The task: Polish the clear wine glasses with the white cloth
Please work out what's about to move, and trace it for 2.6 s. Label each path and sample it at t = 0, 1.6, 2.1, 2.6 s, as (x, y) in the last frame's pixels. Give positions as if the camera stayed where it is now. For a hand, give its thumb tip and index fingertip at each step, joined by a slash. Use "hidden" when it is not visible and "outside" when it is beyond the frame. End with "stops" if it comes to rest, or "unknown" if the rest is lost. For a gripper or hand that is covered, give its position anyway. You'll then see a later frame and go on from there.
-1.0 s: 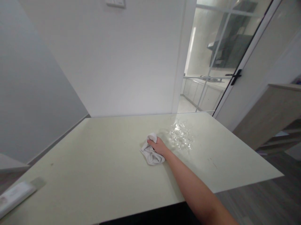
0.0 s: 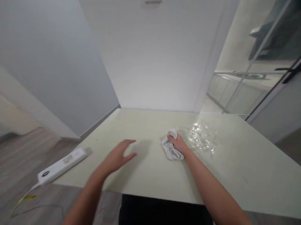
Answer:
clear wine glass: (195, 138) hidden hidden (169, 130)

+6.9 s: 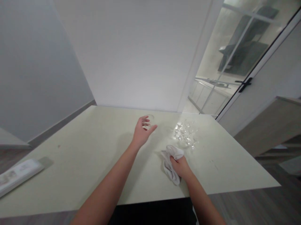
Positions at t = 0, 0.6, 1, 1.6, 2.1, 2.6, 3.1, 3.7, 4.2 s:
clear wine glass: (149, 123) (113, 126) (122, 125) stops
clear wine glasses: (182, 129) (182, 129) (182, 129) (181, 129) (156, 121) (127, 120) (128, 120) (126, 122) hidden
left hand: (156, 126)/(149, 118) (122, 126)/(108, 121) (167, 129)/(165, 120) (183, 123)/(186, 122) (154, 114)/(155, 113) (126, 114)/(127, 113) (125, 115)/(127, 113) (123, 118)/(126, 115) (168, 124)/(169, 115)
right hand: (170, 156)/(166, 149) (170, 158)/(165, 150) (169, 158)/(164, 149) (168, 159)/(163, 153) (168, 161)/(163, 154) (168, 160)/(163, 152) stops

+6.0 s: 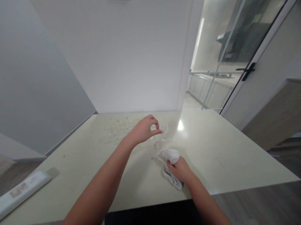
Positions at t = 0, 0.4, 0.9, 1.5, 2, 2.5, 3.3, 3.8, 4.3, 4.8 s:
white cloth: (170, 166) (170, 167) (170, 166) (170, 166) (170, 166) (155, 150) (147, 146) (144, 144) (148, 143) (150, 142)
clear wine glass: (160, 136) (136, 148) (113, 152) (110, 143) stops
left hand: (163, 132)/(158, 130) (136, 147)/(131, 148) (113, 150)/(105, 152) (109, 142)/(103, 144) (111, 142)/(106, 136) (150, 145)/(150, 146) (136, 140)/(134, 141) (149, 153)/(150, 151) (148, 151)/(149, 148) (152, 149)/(149, 148)
right hand: (168, 162)/(162, 153) (168, 162)/(163, 154) (168, 162)/(163, 157) (168, 162)/(163, 154) (168, 162)/(163, 154) (155, 137)/(151, 139) (159, 141)/(160, 138) (147, 158)/(146, 160) (152, 144)/(151, 145) (155, 140)/(155, 146)

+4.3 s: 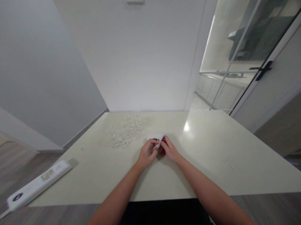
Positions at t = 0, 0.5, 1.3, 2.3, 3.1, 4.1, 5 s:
white cloth: (157, 141) (159, 140) (156, 141) (161, 139) (158, 142) (170, 143) (168, 144)
left hand: (157, 148)/(158, 146) (161, 146)/(158, 145) (158, 149)/(160, 139) (160, 152)/(161, 152) (152, 144)/(152, 144) (151, 139)/(149, 137) (131, 136)/(118, 139)
right hand: (160, 142)/(159, 143) (164, 138)/(163, 144) (160, 144)/(160, 144) (157, 150)/(168, 130) (160, 147)/(158, 148) (180, 133)/(175, 132) (177, 134)/(172, 133)

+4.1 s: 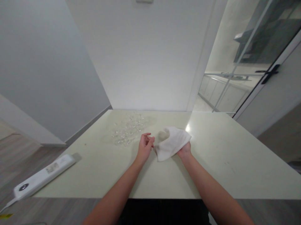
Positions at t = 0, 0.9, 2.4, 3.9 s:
white cloth: (172, 142) (170, 144) (164, 149) (169, 154)
clear wine glass: (127, 135) (126, 134) (159, 146) (159, 150)
left hand: (154, 138)/(151, 135) (133, 134)/(121, 136) (158, 150)/(159, 141) (156, 146)/(153, 143)
right hand: (182, 133)/(178, 132) (180, 134)/(174, 133) (161, 145)/(168, 133) (163, 141)/(163, 142)

